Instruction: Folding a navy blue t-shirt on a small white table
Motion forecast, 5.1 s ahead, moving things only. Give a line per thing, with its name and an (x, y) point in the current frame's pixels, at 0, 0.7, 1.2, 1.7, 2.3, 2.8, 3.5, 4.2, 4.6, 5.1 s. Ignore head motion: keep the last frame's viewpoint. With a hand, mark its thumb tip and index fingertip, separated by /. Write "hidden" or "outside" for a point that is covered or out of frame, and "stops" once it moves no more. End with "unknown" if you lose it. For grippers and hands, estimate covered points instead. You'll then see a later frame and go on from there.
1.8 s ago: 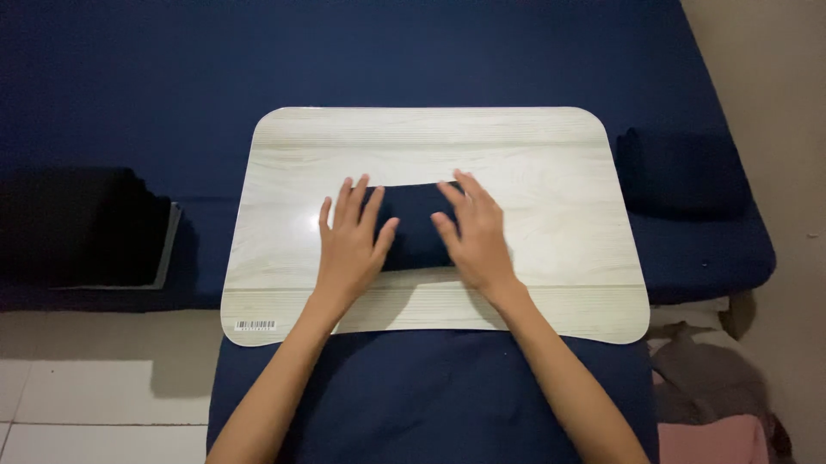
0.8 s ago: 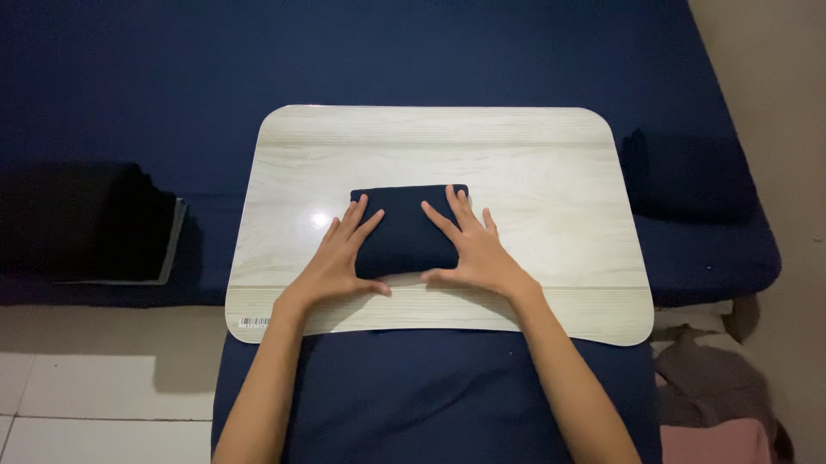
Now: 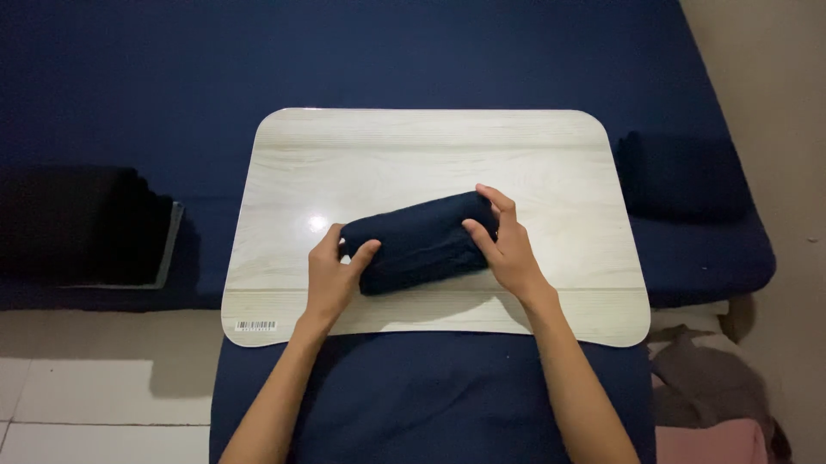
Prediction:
folded navy blue t-shirt: (421, 241) (441, 264) (431, 264) (415, 248) (422, 250) (450, 290) (441, 275) stops
left hand: (383, 244)/(360, 240) (416, 292)/(418, 237) (409, 248)/(413, 214) (354, 187)/(399, 207) (360, 190)/(400, 208) (419, 241)/(438, 228) (417, 292)/(422, 260) (365, 295)/(364, 296) (442, 280)/(430, 242) (445, 289)/(435, 244)
right hand: (468, 223)/(480, 185) (482, 210)/(479, 195) (463, 259)/(456, 242) (440, 220)/(419, 199) (456, 229)/(450, 213) (503, 288)/(486, 271) (459, 224)/(456, 227) (460, 209)/(465, 218) (462, 199)/(467, 218) (444, 225)/(440, 199)

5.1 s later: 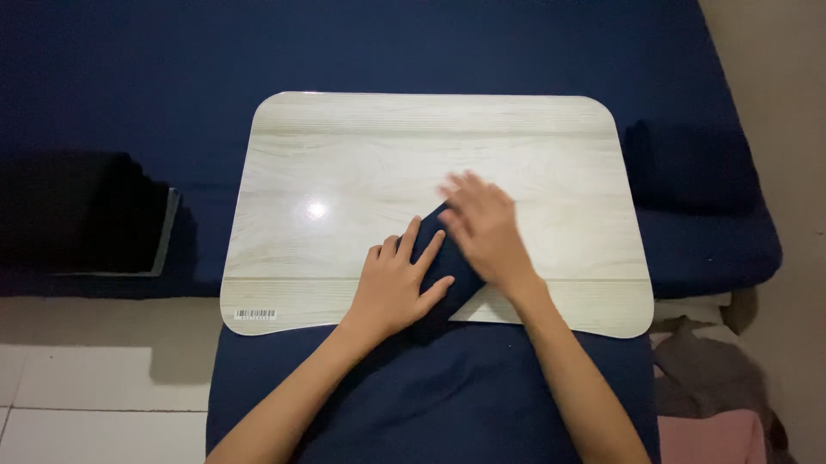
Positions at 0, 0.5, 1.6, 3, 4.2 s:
folded navy blue t-shirt: (443, 264) (444, 264) (456, 292) (437, 251) (488, 232)
left hand: (447, 282)/(437, 236) (445, 281)/(432, 230) (426, 291)/(423, 255) (450, 239)/(433, 197) (408, 254)/(397, 217)
right hand: (447, 217)/(443, 190) (435, 221)/(430, 195) (444, 261)/(446, 212) (452, 222)/(470, 241) (519, 223)/(520, 226)

